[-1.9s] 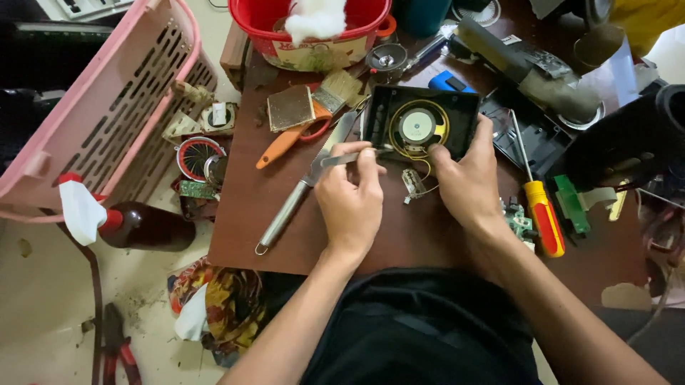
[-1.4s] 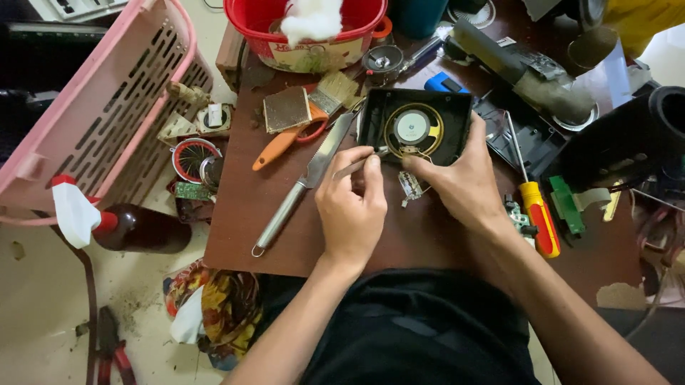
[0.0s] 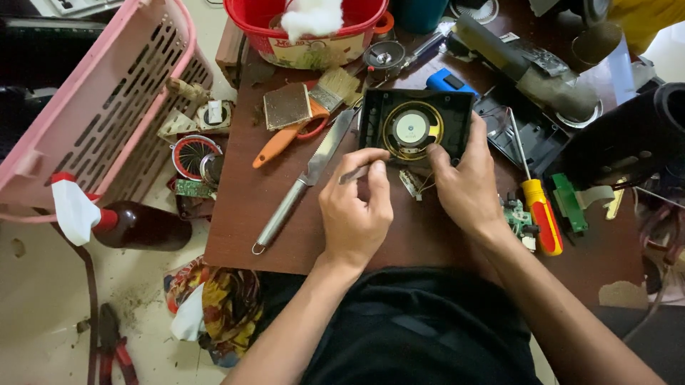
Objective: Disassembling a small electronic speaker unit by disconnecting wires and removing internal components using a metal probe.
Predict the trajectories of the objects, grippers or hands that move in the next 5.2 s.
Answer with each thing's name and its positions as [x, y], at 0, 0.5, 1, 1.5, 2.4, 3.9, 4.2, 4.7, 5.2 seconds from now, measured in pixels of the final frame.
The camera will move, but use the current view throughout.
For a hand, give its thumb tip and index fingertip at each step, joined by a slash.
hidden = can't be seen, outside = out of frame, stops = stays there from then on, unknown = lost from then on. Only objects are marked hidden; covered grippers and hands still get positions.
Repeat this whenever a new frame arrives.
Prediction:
black speaker housing with yellow wires: [414, 126] [414, 126] [407, 127] [408, 125] [410, 124] [408, 126] [415, 122] [412, 114] [395, 151]
flat metal tweezers: [360, 171] [380, 169] [375, 168] [372, 167] [380, 176] [341, 160] [339, 160] [328, 160] [328, 160]
left hand: [375, 161]/[387, 154] [398, 163]/[411, 156] [387, 162]/[401, 155] [389, 160]/[402, 158] [399, 164]/[407, 157] [365, 152]/[370, 150] [364, 153]/[369, 151] [355, 150]/[358, 146] [350, 154]/[354, 147]
right hand: [434, 145]/[457, 108] [434, 147]/[458, 108] [425, 151]/[452, 109] [425, 148]/[452, 106] [423, 147]/[450, 108] [424, 142]/[448, 111] [438, 140]/[457, 113] [452, 129]/[463, 106] [415, 159]/[419, 139]

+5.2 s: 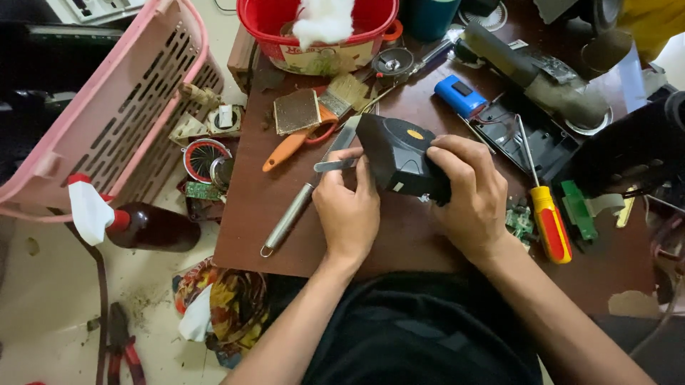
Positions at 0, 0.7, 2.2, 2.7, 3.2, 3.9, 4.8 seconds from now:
black speaker housing with yellow wires: [404, 156] [400, 155] [432, 136] stops
flat metal tweezers: [337, 165] [338, 163] [380, 171] [384, 173] [388, 169] [388, 168] [385, 163]
left hand: [359, 159]/[363, 152] [360, 159]/[363, 149] [400, 162]/[404, 157] [401, 164]/[402, 158] [403, 163]/[401, 152] [402, 163]/[403, 155] [399, 160]/[397, 150]
right hand: [423, 165]/[428, 145] [421, 182]/[422, 150] [460, 116]/[477, 111] [469, 121]/[467, 105] [472, 127]/[470, 108] [470, 125]/[463, 106] [473, 127]/[468, 108]

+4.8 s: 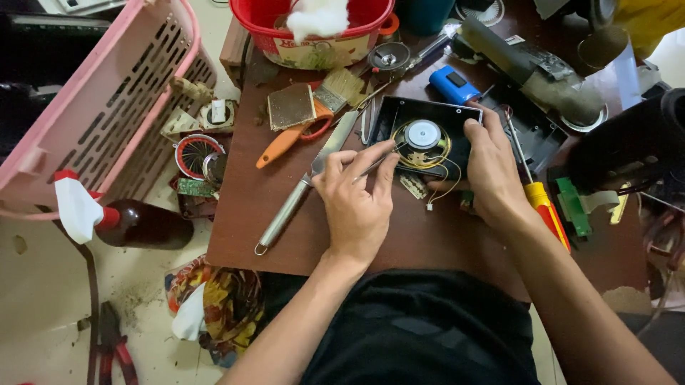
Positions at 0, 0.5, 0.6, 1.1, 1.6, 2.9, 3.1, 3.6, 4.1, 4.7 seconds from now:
flat metal tweezers: [380, 160] [369, 164] [369, 164] [370, 162] [371, 159] [364, 150] [359, 148] [352, 144] [344, 143] [368, 150]
left hand: [394, 156]/[392, 147] [388, 155]/[391, 150] [387, 155]/[390, 150] [391, 155]/[389, 149] [391, 153]/[388, 146] [391, 148]/[399, 145] [386, 144]/[395, 143] [377, 139]/[388, 135] [371, 138]/[381, 133] [393, 150]/[397, 141]

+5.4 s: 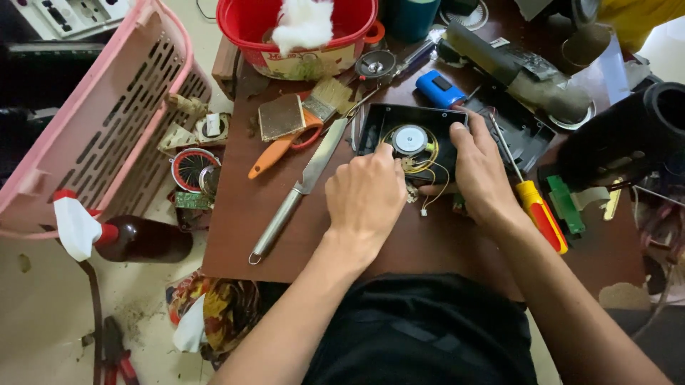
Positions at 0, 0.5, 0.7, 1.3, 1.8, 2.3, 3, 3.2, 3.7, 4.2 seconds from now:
flat metal tweezers: [390, 150] [403, 150] [394, 122] [401, 146] [372, 48] [371, 46] [347, 187] [343, 192] [350, 197] [343, 191]
left hand: [396, 169]/[387, 165] [394, 160]/[390, 165] [390, 140]/[384, 149] [398, 159]/[390, 163] [371, 63]/[368, 67] [374, 61]/[372, 67] [368, 169]/[372, 173] [362, 181]/[359, 179] [377, 185]/[372, 178] [365, 174]/[367, 177]
right hand: [453, 124]/[451, 106] [452, 124]/[448, 104] [455, 124]/[452, 107] [454, 122]/[453, 104] [456, 119]/[453, 104] [456, 121]/[454, 106] [443, 131]/[442, 114] [446, 130]/[446, 110] [461, 131]/[463, 101] [462, 132]/[467, 104]

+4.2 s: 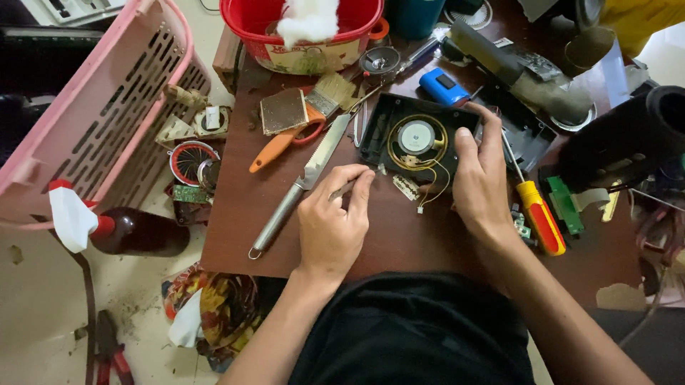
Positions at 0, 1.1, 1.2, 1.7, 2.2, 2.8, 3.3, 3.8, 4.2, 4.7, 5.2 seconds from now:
flat metal tweezers: [347, 187] [343, 174] [345, 172] [349, 162] [341, 170] [353, 163] [345, 170] [344, 172] [357, 174] [365, 180] [358, 174]
left hand: [370, 170]/[371, 173] [366, 161]/[368, 168] [368, 159]/[374, 170] [380, 155]/[384, 166] [371, 159]/[371, 162] [380, 155]/[384, 169] [365, 157]/[372, 169] [363, 160]/[370, 171] [377, 161]/[382, 174] [389, 167]/[390, 176] [378, 161]/[384, 175]
right hand: [468, 130]/[472, 103] [462, 134]/[465, 99] [461, 136]/[465, 103] [469, 139]/[466, 108] [470, 135]/[469, 105] [464, 139]/[464, 109] stops

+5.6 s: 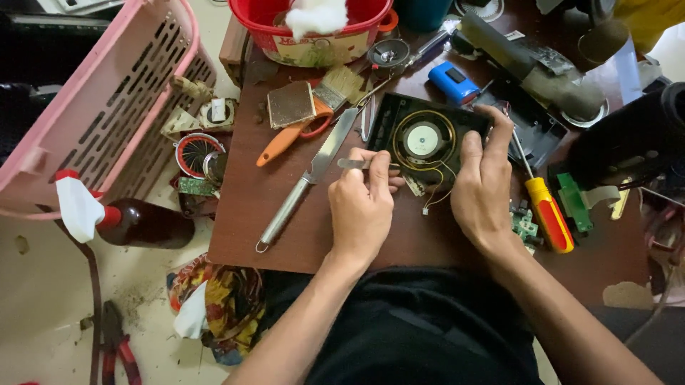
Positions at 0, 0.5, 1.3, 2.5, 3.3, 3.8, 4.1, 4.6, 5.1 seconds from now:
black speaker housing with yellow wires: [426, 138] [426, 140] [426, 140] [426, 140] [443, 127] [439, 128] [432, 134] stops
flat metal tweezers: [361, 164] [360, 162] [367, 164] [371, 167] [386, 166] [340, 152] [369, 161] [370, 159] [370, 164]
double-edge razor blade: [414, 185] [414, 185] [414, 185] [414, 185] [420, 181] [363, 133] stops
left hand: [385, 152]/[391, 167] [383, 152]/[389, 164] [392, 160]/[395, 168] [396, 161]/[397, 168] [414, 175]/[407, 184] [371, 142]/[368, 150] [399, 153]/[397, 161] [398, 155]/[397, 163] [395, 157]/[398, 163]
right hand: [477, 136]/[477, 109] [475, 138]/[478, 107] [476, 138]/[478, 107] [475, 139]/[477, 111] [496, 137]/[506, 106] [491, 137]/[498, 109] [470, 154]/[485, 112] [466, 152]/[478, 103] [471, 154]/[479, 104]

